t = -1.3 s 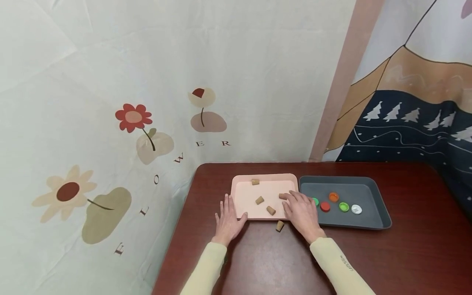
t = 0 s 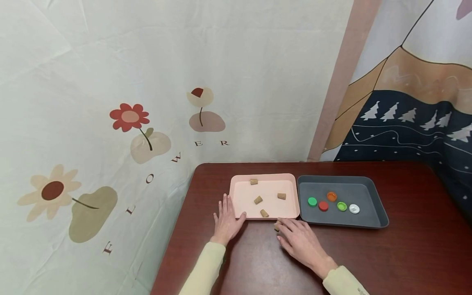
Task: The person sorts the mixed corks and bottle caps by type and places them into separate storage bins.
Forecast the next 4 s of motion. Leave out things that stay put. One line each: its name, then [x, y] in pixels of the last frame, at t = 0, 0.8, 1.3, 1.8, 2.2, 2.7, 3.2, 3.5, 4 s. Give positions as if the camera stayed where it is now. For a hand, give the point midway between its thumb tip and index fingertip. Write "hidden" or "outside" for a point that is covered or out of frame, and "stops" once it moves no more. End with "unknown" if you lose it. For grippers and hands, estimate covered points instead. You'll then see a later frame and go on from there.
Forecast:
right hand: [270, 232] [267, 236] [273, 234] [278, 237] [277, 237] [276, 230] [277, 217] [276, 211] [269, 204]

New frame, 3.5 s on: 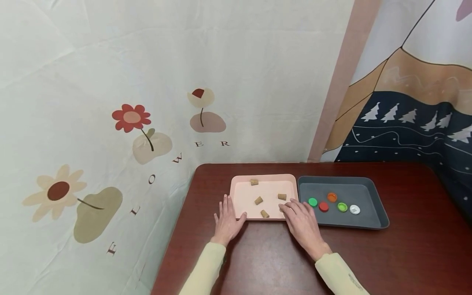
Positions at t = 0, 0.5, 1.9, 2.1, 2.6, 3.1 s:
right hand: [277, 211] [270, 205] [264, 203] [264, 204] [271, 203] [287, 206]

